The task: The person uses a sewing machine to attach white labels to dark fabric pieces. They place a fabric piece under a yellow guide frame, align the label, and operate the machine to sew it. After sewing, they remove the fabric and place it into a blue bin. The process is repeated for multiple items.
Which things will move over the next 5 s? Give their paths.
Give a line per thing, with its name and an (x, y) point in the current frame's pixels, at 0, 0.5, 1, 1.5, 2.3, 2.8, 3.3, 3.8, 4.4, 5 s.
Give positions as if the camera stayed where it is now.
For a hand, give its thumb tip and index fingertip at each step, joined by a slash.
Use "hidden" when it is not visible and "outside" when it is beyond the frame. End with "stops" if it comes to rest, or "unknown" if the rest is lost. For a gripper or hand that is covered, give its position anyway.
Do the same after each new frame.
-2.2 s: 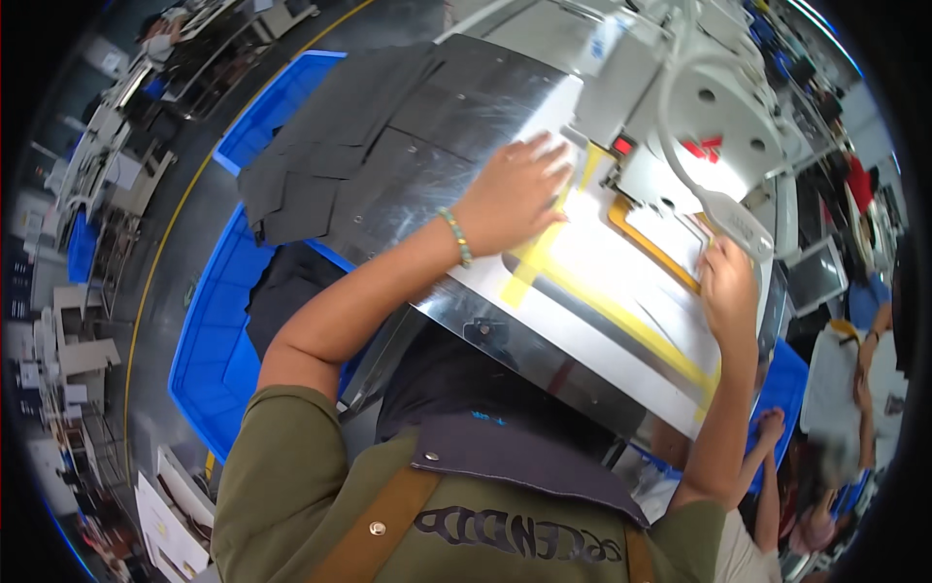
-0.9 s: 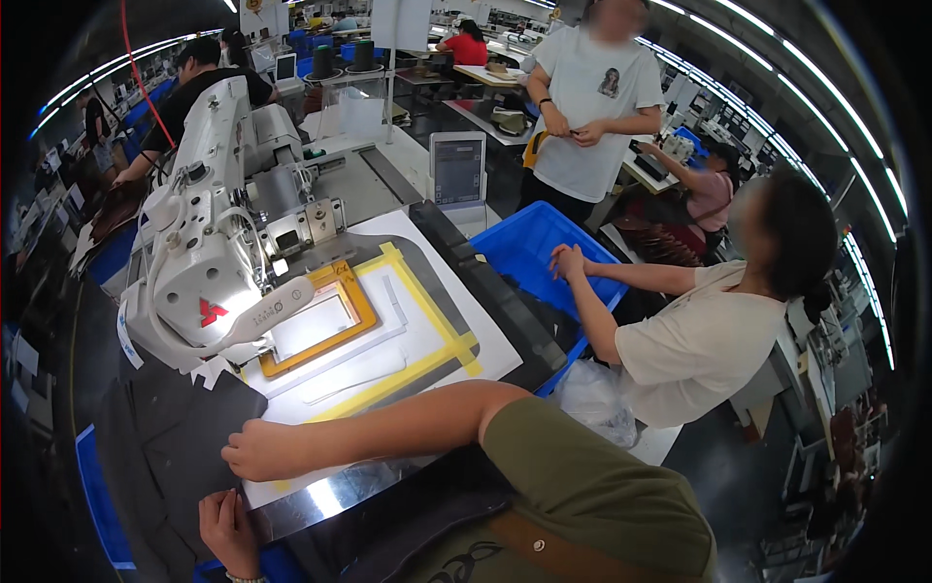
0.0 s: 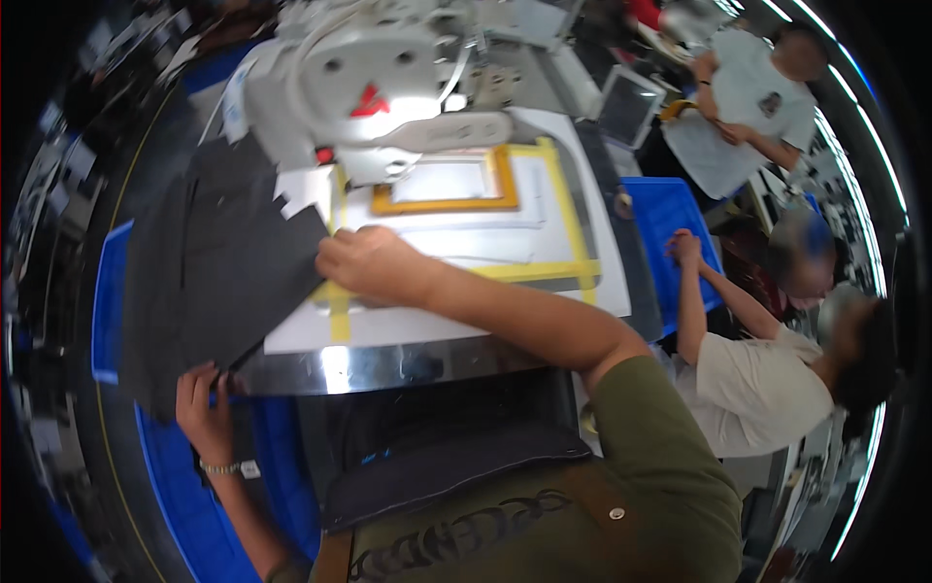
large dark fabric panel: (240, 277) (295, 243) (435, 186) stops
left hand: (219, 380)/(213, 376) (244, 333)/(247, 314) (337, 232)/(339, 226) (325, 245)/(336, 230) (337, 270)/(340, 232) (333, 269)/(335, 229) (341, 269)/(348, 236) (635, 549)/(713, 561) (401, 321)/(415, 308) (405, 348)/(416, 331)
right hand: (343, 281)/(339, 274) (428, 231)/(420, 227) (536, 222)/(529, 216) (542, 228)/(536, 217) (535, 248)/(534, 213) (534, 248)/(534, 220) (549, 234)/(552, 207) (662, 253)/(661, 245) (629, 253)/(628, 248) (612, 262)/(618, 263)

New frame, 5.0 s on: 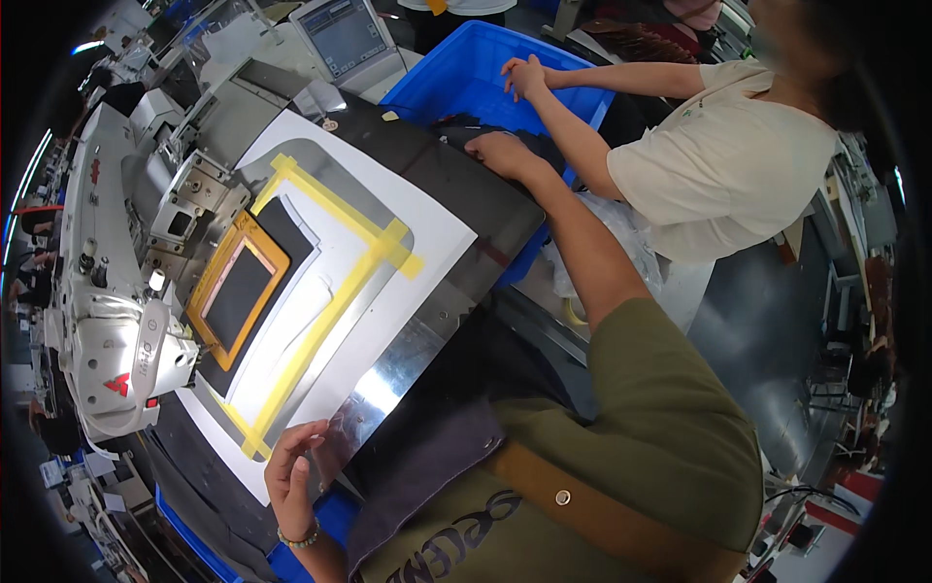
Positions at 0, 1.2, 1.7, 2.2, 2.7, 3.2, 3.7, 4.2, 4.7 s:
small dark fabric patch with white label: hidden hidden (263, 231) (242, 290) (245, 293) (243, 294) (242, 287) (245, 286) (242, 277)
left hand: (301, 457)/(313, 425) (295, 447)/(306, 418) (213, 379)/(207, 365) (224, 340)/(222, 326) (219, 343)/(217, 321) (221, 338)/(220, 320) (213, 341)/(205, 323) stops
right hand: (476, 159)/(482, 155) (481, 128)/(481, 125) (264, 217)/(254, 214) (237, 277)/(239, 281) (233, 280)/(235, 285) (225, 274)/(220, 281) (255, 304)/(240, 333) stops

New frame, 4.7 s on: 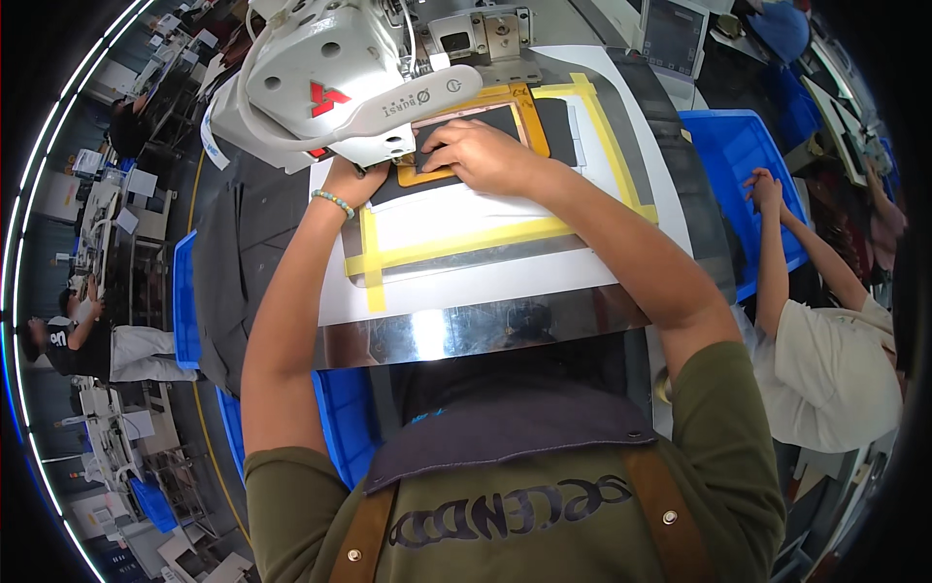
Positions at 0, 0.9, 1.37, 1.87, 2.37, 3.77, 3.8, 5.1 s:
small dark fabric patch with white label: (469, 134) (453, 150) (456, 182) (464, 183) stops
left hand: (385, 153)/(392, 137) (388, 158)/(388, 139) (365, 165)/(370, 157) (377, 212)/(387, 197) (497, 217)/(505, 180) (486, 219)/(495, 186) (487, 219)/(495, 185) (498, 210)/(495, 180)
right hand: (453, 163)/(426, 170) (454, 150)/(430, 150) (455, 177)/(431, 175) (523, 177)/(504, 161) (523, 188)/(517, 163) (513, 180)/(517, 169) (513, 180)/(517, 169) (506, 186)/(502, 170)

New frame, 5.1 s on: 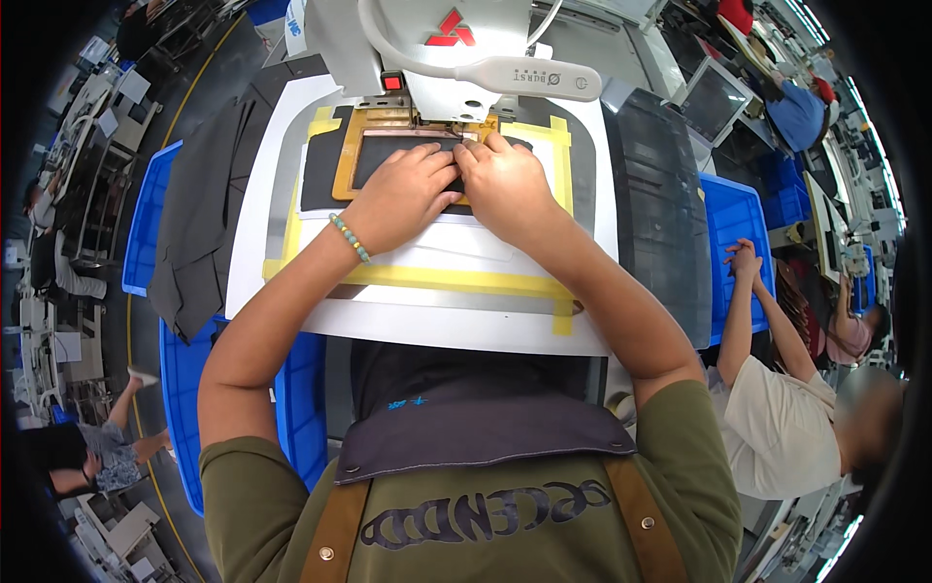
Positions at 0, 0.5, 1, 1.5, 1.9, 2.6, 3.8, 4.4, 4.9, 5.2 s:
large dark fabric panel: (415, 169) (415, 169) (415, 169) (415, 169) (415, 169) (415, 169) (415, 169) (516, 149) (670, 230) (681, 275)
small dark fabric patch with white label: (408, 157) (408, 157) (408, 157) (408, 157) (408, 157) (408, 157) (408, 157) (408, 157) (678, 239) (685, 276)
left hand: (452, 200)/(457, 172) (428, 183)/(438, 159) (438, 193)/(455, 172) (443, 192)/(459, 170) (440, 192)/(457, 170) (421, 156)/(447, 150) (453, 270)/(474, 266) (551, 221)/(569, 229) (616, 213)/(630, 219) (598, 210)/(605, 206)
right hand: (467, 180)/(467, 163) (525, 210)/(519, 202) (492, 229)/(480, 216) (489, 232)/(478, 214) (486, 224)/(476, 206) (513, 197)/(506, 180) (536, 185)/(530, 182) (593, 182)/(590, 177) (704, 298)/(704, 284) (667, 359)/(665, 346)

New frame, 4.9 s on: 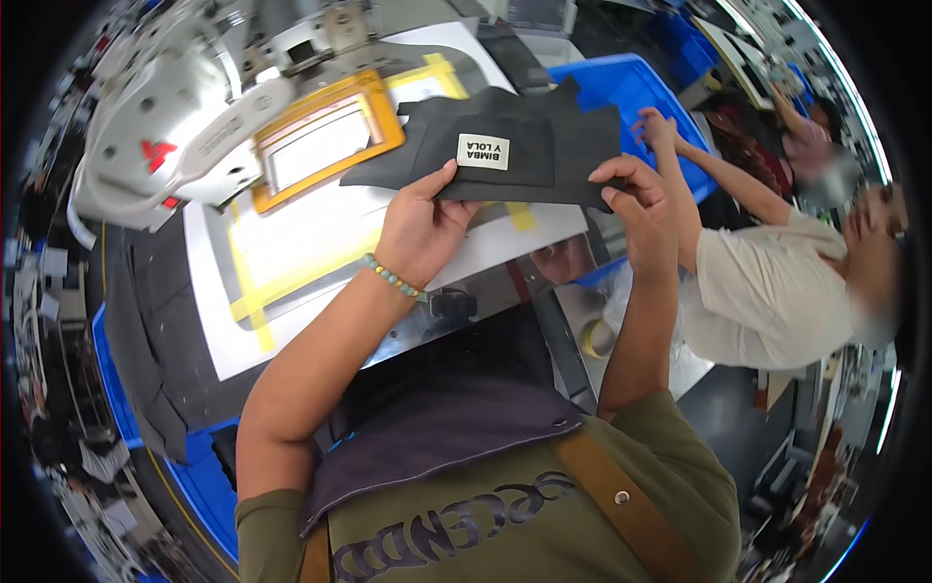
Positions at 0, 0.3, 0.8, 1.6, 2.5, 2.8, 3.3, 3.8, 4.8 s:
large dark fabric panel: (488, 143) (536, 180) (516, 180) (651, 77) stops
small dark fabric patch with white label: (484, 150) (536, 181) (510, 180) (667, 80) stops
left hand: (447, 157)/(470, 153) (428, 166)/(440, 156) (500, 254)/(506, 209) (462, 325)/(491, 292) (453, 356)/(476, 337) (454, 354)/(483, 333) (451, 354)/(476, 335) (392, 325)/(407, 309) (272, 338)/(278, 318)
right hand: (601, 192)/(590, 177) (603, 277)/(594, 264) (595, 237)/(606, 201) (589, 419)/(551, 408) (731, 524)/(726, 572) (740, 477)/(663, 534) unknown

